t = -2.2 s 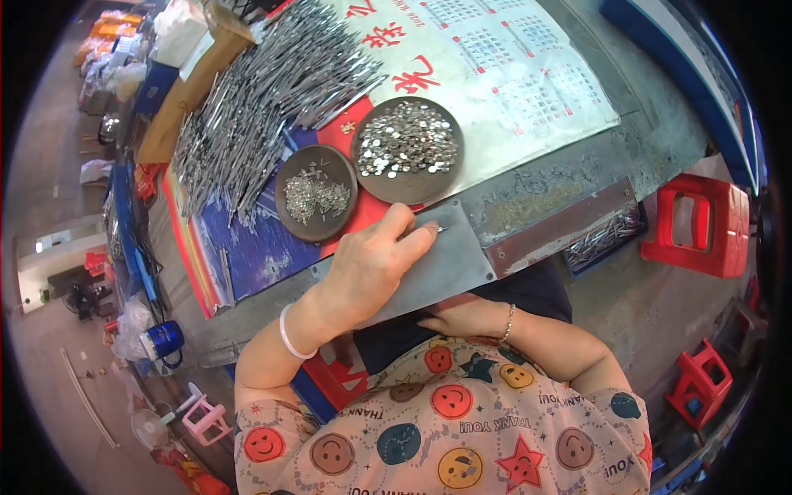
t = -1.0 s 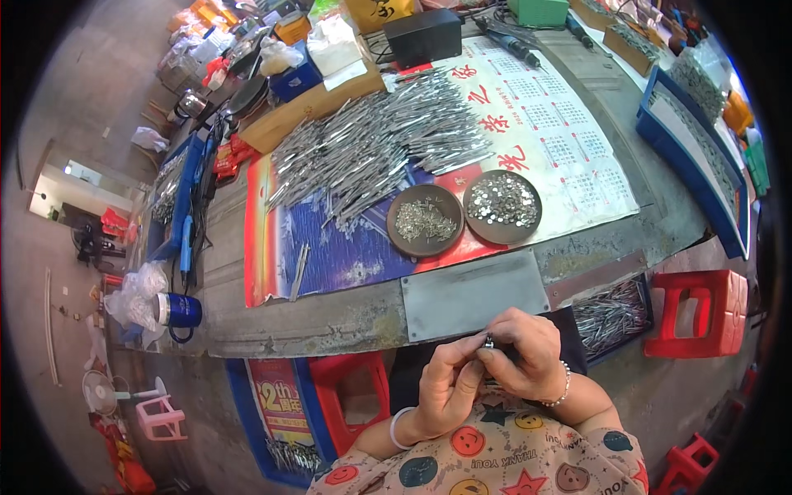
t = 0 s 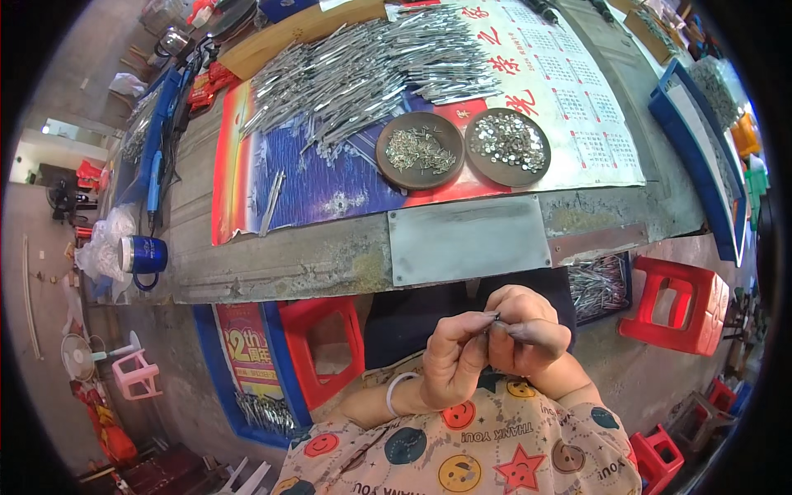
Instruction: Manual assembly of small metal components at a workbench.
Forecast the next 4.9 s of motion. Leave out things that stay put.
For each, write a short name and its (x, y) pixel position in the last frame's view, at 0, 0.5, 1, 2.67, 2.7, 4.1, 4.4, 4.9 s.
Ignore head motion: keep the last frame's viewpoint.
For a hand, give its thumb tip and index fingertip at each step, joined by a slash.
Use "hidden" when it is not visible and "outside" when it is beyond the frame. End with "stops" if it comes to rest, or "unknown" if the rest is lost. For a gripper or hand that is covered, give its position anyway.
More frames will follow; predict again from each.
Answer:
slim metal tweezer-like piece: (494, 319) (492, 307) (495, 323) (461, 302) (459, 299) hidden (258, 267) (240, 200)
left hand: (480, 346)/(476, 318) (480, 335)/(483, 310) (482, 334)/(481, 309) (462, 323)/(458, 289) (460, 322)/(456, 288) (367, 314)/(359, 279) (255, 279)/(259, 258) (244, 207)/(245, 199)
right hand: (478, 321)/(494, 329) (478, 307)/(499, 282) (516, 285)/(498, 286) (478, 299)/(472, 298) (469, 303)/(469, 297) (523, 242)/(456, 284) (528, 242)/(460, 283) (535, 270)/(492, 284)

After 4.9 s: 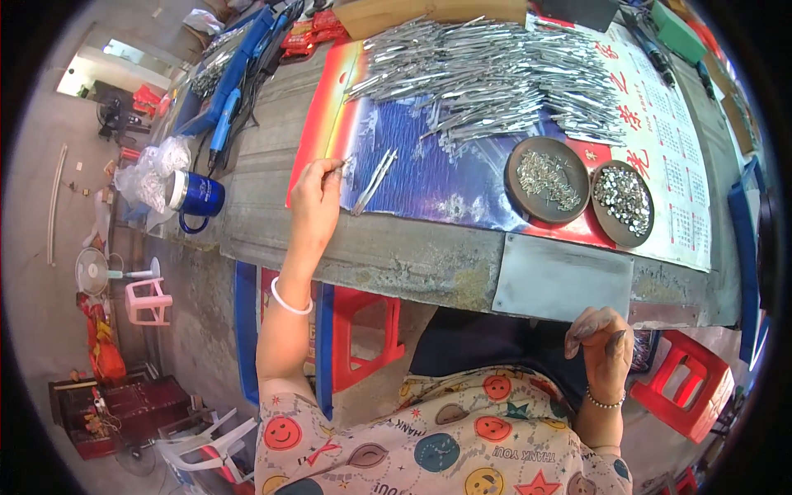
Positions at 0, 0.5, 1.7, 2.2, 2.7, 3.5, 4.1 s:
slim metal tweezer-like piece: (338, 167) (369, 173) stops
slim metal tweezer-like piece: hidden hidden (541, 342) (519, 351) (502, 360) (507, 363) (519, 360)
left hand: (337, 175)/(340, 167) (379, 140)/(382, 131) (517, 350)/(524, 335) (517, 360)/(531, 340) (496, 367)/(511, 352) (506, 369)/(521, 354) (518, 368)/(533, 352)
right hand: (627, 334)/(582, 333) (633, 312)/(596, 315) (559, 352)/(564, 336) (576, 283)/(579, 272) (559, 189)/(567, 181) (559, 166)/(563, 167) (557, 166)/(558, 161)

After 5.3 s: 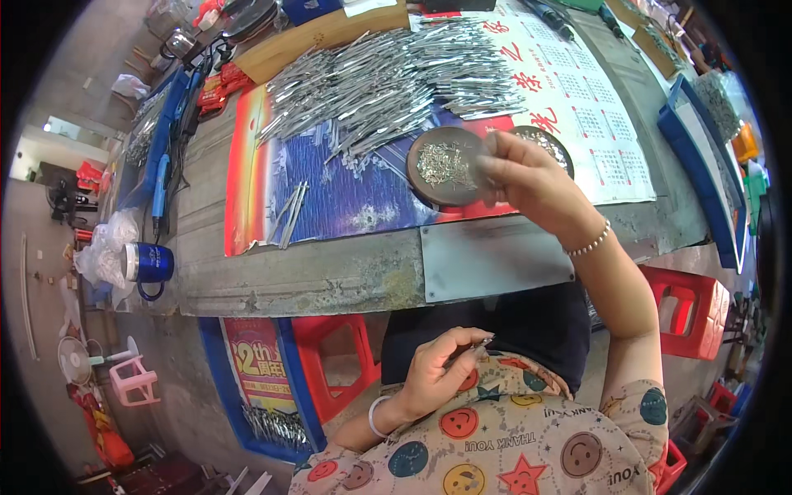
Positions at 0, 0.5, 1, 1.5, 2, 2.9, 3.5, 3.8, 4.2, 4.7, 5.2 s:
slim metal tweezer-like piece: (474, 345) (503, 339) (528, 355) (530, 353) (523, 355) (500, 345) (500, 310) (503, 307) hidden hidden hidden
tiny metal pin: hidden (517, 323) (528, 345) (522, 344) (515, 350) hidden hidden hidden hidden hidden hidden
left hand: (474, 354)/(484, 336) (497, 344)/(505, 331) (520, 358)/(519, 348) (516, 359)/(514, 350) (515, 365)/(507, 353) (491, 349)/(493, 336) (485, 319)/(491, 301) (485, 327)/(495, 298) (492, 326)/(509, 296) (496, 326)/(515, 299) (498, 335)/(520, 303)
right hand: (479, 167)/(481, 169) (520, 317)/(523, 307) (531, 336)/(524, 329) (525, 338)/(518, 330) (518, 351)/(515, 342) (510, 367)/(507, 335) (511, 321)/(506, 301) (513, 315)/(512, 300) (514, 314)/(517, 302) (524, 319)/(531, 309) (523, 335)/(528, 322)

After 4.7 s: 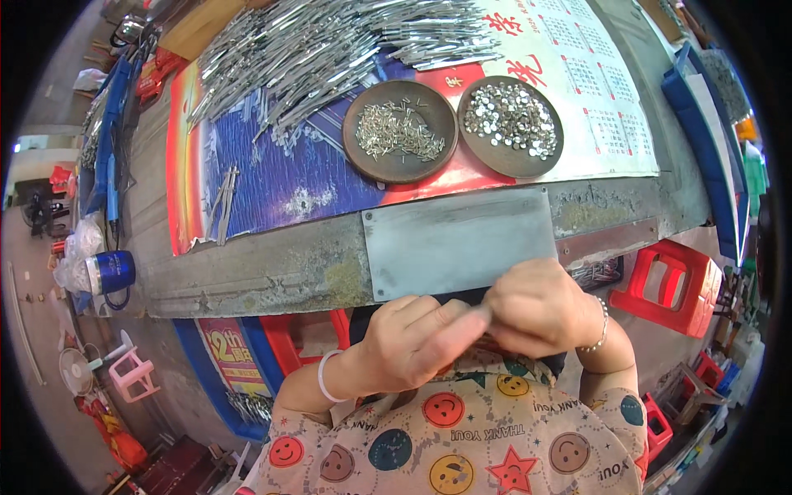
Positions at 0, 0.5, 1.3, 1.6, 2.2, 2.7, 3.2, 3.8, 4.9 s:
slim metal tweezer-like piece: hidden hidden (465, 299) (437, 317) (438, 303) (489, 289) (500, 304) (527, 329) (520, 338)
small shiny metal disc: hidden hidden hidden hidden hidden (495, 282) (506, 302) (532, 327) (525, 338)
left hand: (460, 330)/(480, 307) (461, 344)/(483, 320) (437, 313)/(452, 294) (429, 324)/(438, 309) (435, 315)/(442, 295) (476, 307)/(489, 277) (491, 324)/(504, 298) (512, 337)/(525, 330) (509, 354)/(526, 333)
right hand: (493, 326)/(502, 316) (491, 343)/(496, 334) (480, 313)/(488, 298) (515, 187)/(516, 165) (508, 179)/(515, 169) (498, 315)/(509, 303) (506, 317)/(522, 305) (529, 340)/(536, 324) (585, 283)/(610, 262)

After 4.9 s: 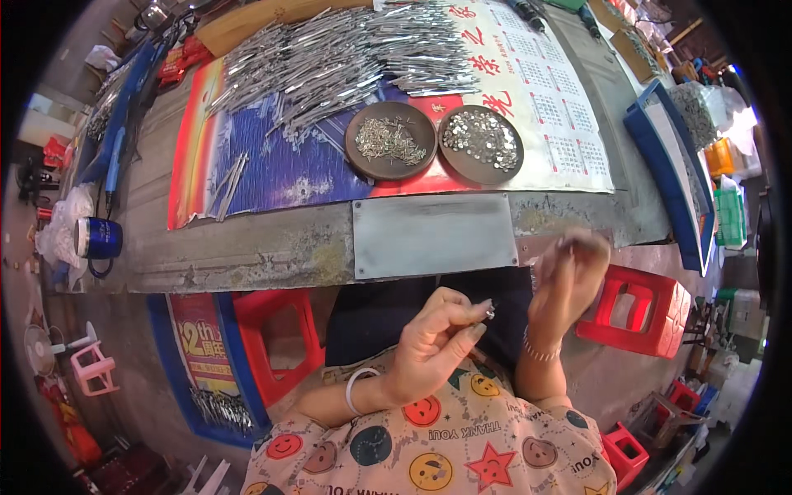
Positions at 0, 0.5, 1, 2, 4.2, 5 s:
slim metal tweezer-like piece: (485, 313) (468, 302) (451, 300) (461, 306) (424, 217) (445, 218)
small shiny metal disc: (490, 313) (473, 298) (456, 297) (466, 304) hidden hidden
left hand: (476, 329)/(490, 307) (462, 316)/(468, 294) (449, 318)/(449, 303) (454, 325)/(458, 304) (400, 227)/(427, 214) (420, 240)/(439, 218)
right hand: (541, 263)/(562, 247) (473, 302)/(531, 254) (454, 299)/(472, 290) (458, 300)/(469, 305) (398, 325)/(393, 306) (409, 351)/(410, 336)

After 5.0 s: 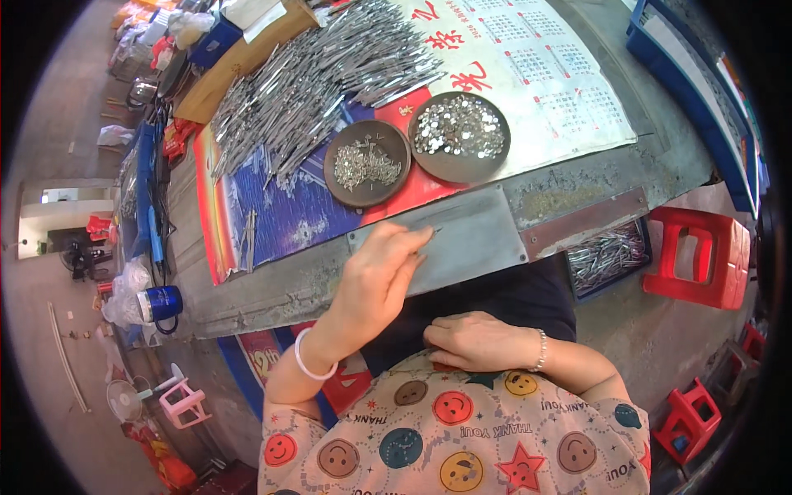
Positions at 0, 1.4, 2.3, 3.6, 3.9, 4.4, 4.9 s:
slim metal tweezer-like piece: (433, 231) (435, 315) (431, 313) (428, 310) (414, 321) (410, 315) (409, 316)
left hand: (413, 259)/(426, 234) (434, 335)/(427, 313) (429, 335)/(424, 301) (426, 329)/(418, 299) (404, 322)/(422, 296) (409, 333)/(404, 307) (405, 338)/(398, 316)
right hand: (435, 359)/(437, 343) (432, 305)/(443, 313) (430, 304)/(433, 304) (425, 305)/(432, 299) (438, 299)/(435, 308) (413, 320)/(415, 307) (406, 317)/(409, 314)

